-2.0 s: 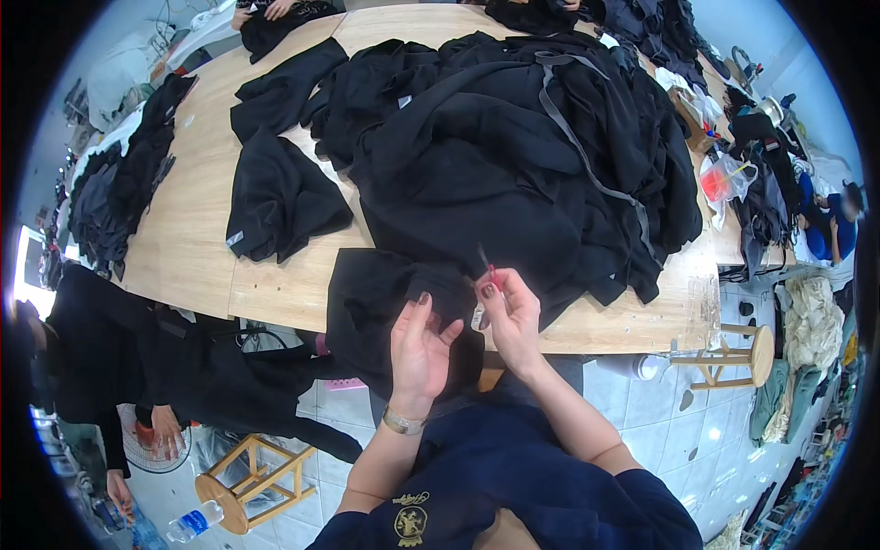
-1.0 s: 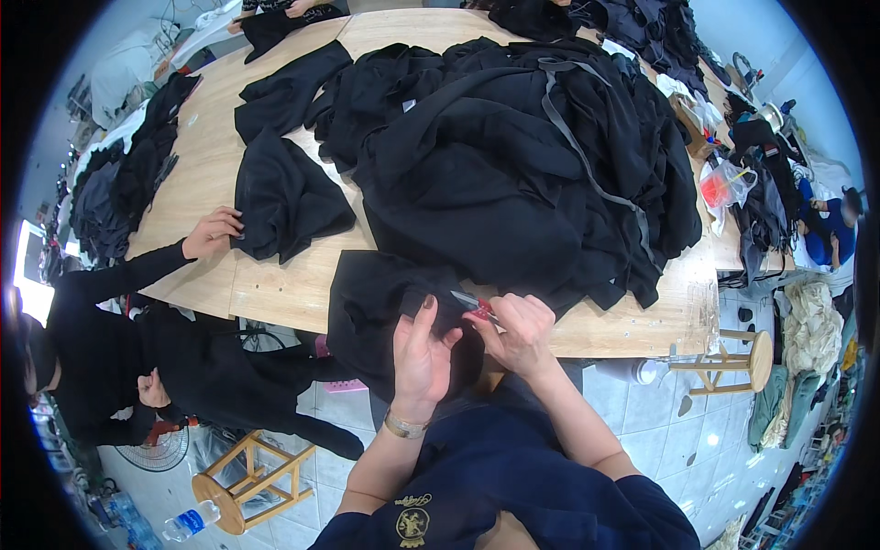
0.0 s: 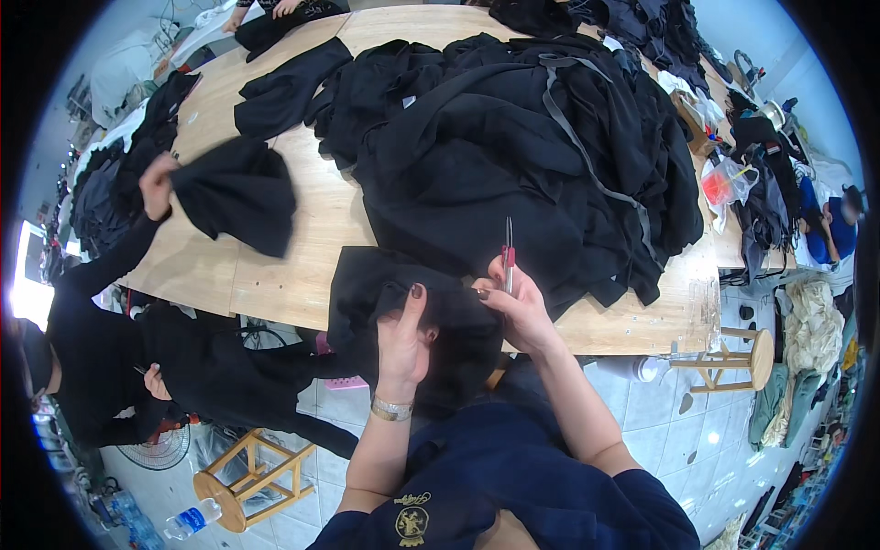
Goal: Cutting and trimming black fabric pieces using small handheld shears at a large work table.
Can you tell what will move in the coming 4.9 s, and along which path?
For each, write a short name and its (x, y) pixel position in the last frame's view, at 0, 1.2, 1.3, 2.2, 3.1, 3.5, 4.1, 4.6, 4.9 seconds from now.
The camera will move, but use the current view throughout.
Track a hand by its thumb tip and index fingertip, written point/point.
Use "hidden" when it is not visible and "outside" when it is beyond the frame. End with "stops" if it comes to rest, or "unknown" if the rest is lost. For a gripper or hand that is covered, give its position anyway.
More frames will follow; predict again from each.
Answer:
red-handled thread snips: (509, 261) (479, 287) (486, 289) (485, 278) (466, 310) (481, 308) (477, 307) (472, 296) (450, 378)
black fabric piece: (404, 311) (397, 310) (397, 310) (395, 306) stops
left hand: (410, 287)/(423, 282) (442, 313)/(433, 294) (446, 311)/(437, 291) (435, 305)/(435, 289) (422, 296)/(421, 285) (406, 291)/(410, 285) (424, 298)/(423, 288) (436, 305)/(434, 289) (414, 295)/(417, 284)
right hand: (482, 300)/(498, 280) (459, 297)/(478, 286) (467, 291)/(481, 284) (462, 298)/(477, 288) (460, 322)/(473, 309) (468, 326)/(500, 316) (476, 325)/(504, 309) (456, 312)/(471, 296) (459, 375)/(457, 363)

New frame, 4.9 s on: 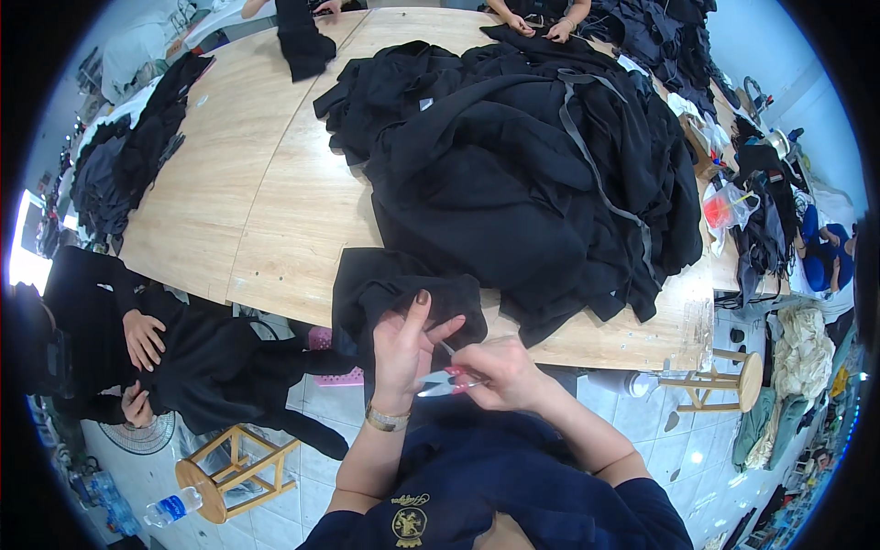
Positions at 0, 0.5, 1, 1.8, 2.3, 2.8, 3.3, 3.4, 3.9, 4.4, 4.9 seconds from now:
red-handled thread snips: (451, 381) (486, 312) (486, 312) (512, 286) (504, 297) (454, 299) (443, 320) (453, 323) (497, 356) (498, 307) (499, 309)
black fabric piece: (399, 302) (395, 303) (396, 302) (399, 306) (395, 301) (401, 273) (389, 286) (395, 292) (395, 302) stops
left hand: (421, 296)/(425, 286) (424, 297)/(427, 287) (433, 302)/(436, 294) (435, 305)/(442, 296) (423, 297)/(426, 289) (432, 287)/(437, 289) (424, 299)/(432, 290) (437, 289)/(439, 291) (436, 287)/(435, 279) (442, 292)/(442, 283) (450, 299)/(451, 290)
right hand: (460, 379)/(460, 367) (477, 329)/(506, 317) (475, 331)/(504, 315) (483, 306)/(487, 305) (491, 311)/(505, 306) (454, 304)/(460, 292) (461, 316)/(464, 306) (469, 322)/(468, 305) (474, 352)/(490, 335) (488, 321)/(512, 315) (491, 326)/(515, 314)

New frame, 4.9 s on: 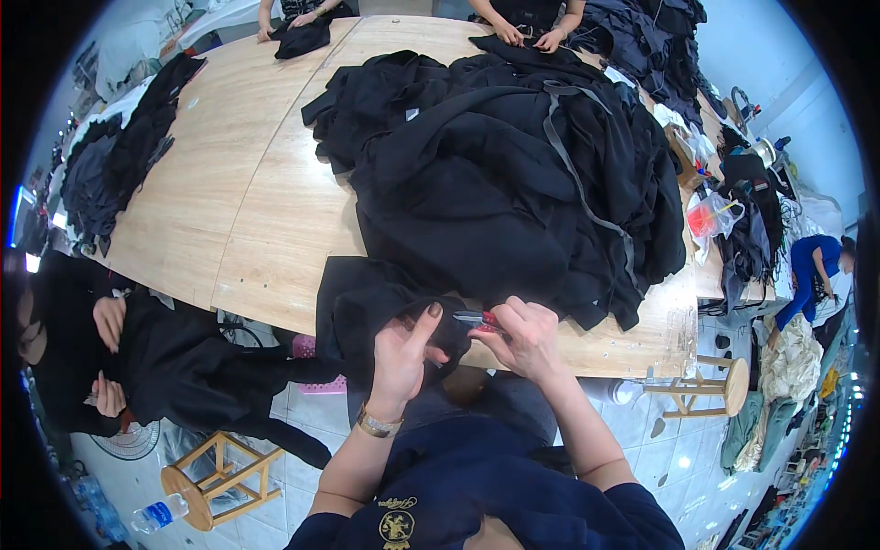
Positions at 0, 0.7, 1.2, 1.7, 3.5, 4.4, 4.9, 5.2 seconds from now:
red-handled thread snips: (481, 319) (480, 322) (500, 302) (471, 334) (469, 321) (470, 309) (476, 339) (475, 324)
left hand: (432, 309)/(434, 300) (427, 309)/(431, 300) (431, 310)/(429, 300) (423, 307)/(427, 301) (414, 301)/(415, 292) (428, 311)/(422, 297) (413, 299)/(419, 293) (414, 302)/(421, 294)
right hand: (473, 335)/(497, 324) (470, 337)/(494, 324) (479, 318)/(495, 318) (473, 340)/(475, 327) (459, 333)/(480, 326) (454, 319)/(463, 317) (467, 356)/(476, 345) (470, 334)/(488, 330)

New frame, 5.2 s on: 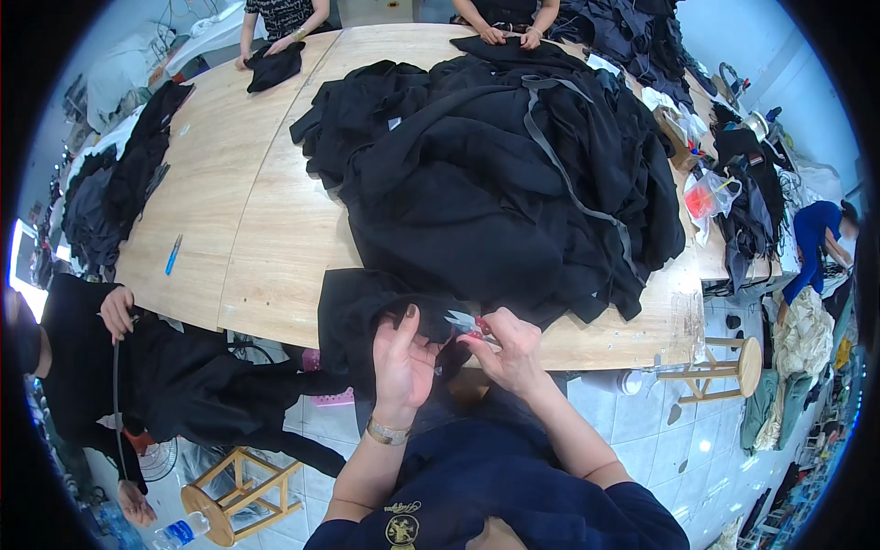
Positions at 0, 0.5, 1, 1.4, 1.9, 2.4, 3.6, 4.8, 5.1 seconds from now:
red-handled thread snips: (470, 326) (464, 323) (470, 323) (473, 319) (478, 304) (484, 306) (469, 322) (455, 330) (485, 316)
left hand: (407, 309)/(413, 301) (426, 321)/(414, 305) (418, 313)/(410, 299) (420, 315)/(410, 300) (435, 321)/(419, 307) (451, 328)/(438, 316) (420, 311)/(414, 297) (429, 319)/(415, 307) (424, 313)/(411, 298)
right hand: (466, 336)/(483, 331) (454, 336)/(457, 327) (461, 338)/(484, 327) (460, 336)/(481, 325) (460, 319)/(463, 322) (466, 317)/(465, 316) (461, 332)/(480, 328) (460, 325)/(458, 317) (468, 328)/(478, 321)

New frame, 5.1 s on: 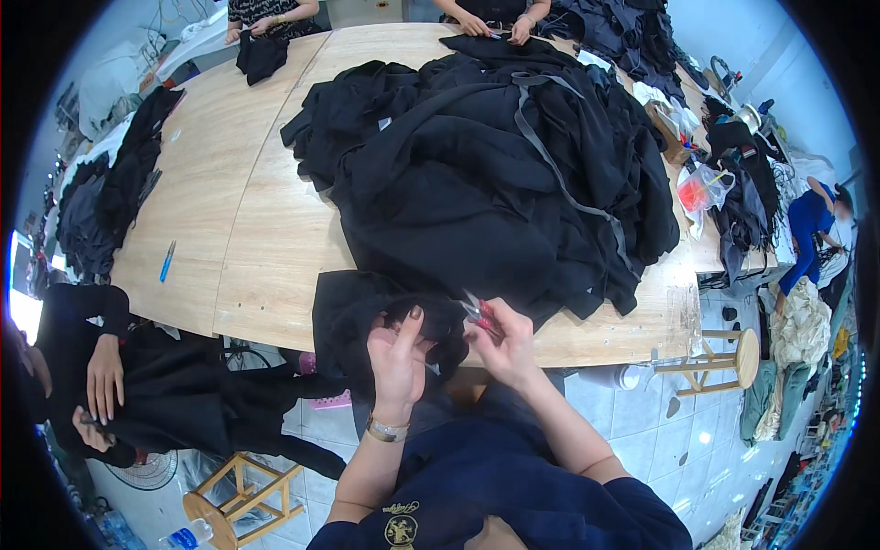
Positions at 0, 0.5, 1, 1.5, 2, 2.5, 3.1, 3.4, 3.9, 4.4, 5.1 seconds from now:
red-handled thread snips: (480, 315) (468, 320) (463, 305) (537, 303) (474, 310) (458, 296) (483, 289) (473, 302) (470, 293) (459, 301) (453, 313)
left hand: (419, 313)/(405, 298) (417, 314)/(402, 297) (432, 324)/(410, 306) (411, 312)/(406, 299) (424, 318)/(410, 303) (435, 322)/(421, 307) (423, 317)/(408, 301) (422, 316)/(407, 301) (428, 318)/(414, 305) stops
right hand: (463, 327)/(473, 320) (457, 331)/(479, 325) (448, 313)/(460, 320) (516, 308)/(505, 312) (454, 310)/(456, 302) (451, 303)/(448, 301) (466, 294)/(460, 289) (468, 306)/(465, 292) (464, 306)/(458, 293) (464, 314)/(458, 296) (457, 318)/(455, 302)

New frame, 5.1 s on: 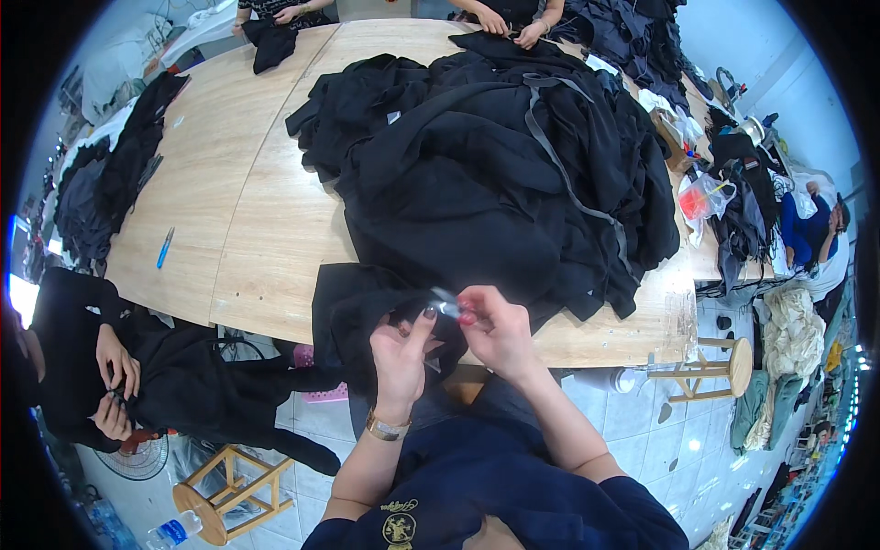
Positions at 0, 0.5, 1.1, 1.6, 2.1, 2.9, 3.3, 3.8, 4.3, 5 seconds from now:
red-handled thread snips: (457, 309) (466, 304) (475, 314) (467, 316) (463, 316) (456, 311) (452, 347) (469, 321) (457, 321) (464, 324)
left hand: (428, 314)/(417, 300) (424, 311)/(411, 297) (406, 305)/(409, 294) (415, 307)/(405, 292) (417, 305)/(408, 295) (424, 317)/(412, 300) (431, 324)/(405, 289) (423, 326)/(393, 285) (434, 332)/(403, 287) (414, 331)/(389, 286)
right hand: (460, 314)/(459, 298) (458, 312)/(460, 295) (466, 322)/(481, 319) (458, 328)/(482, 321) (455, 330)/(479, 319) (441, 323)/(452, 326) (444, 347)/(451, 339) (455, 334)/(478, 327) stops

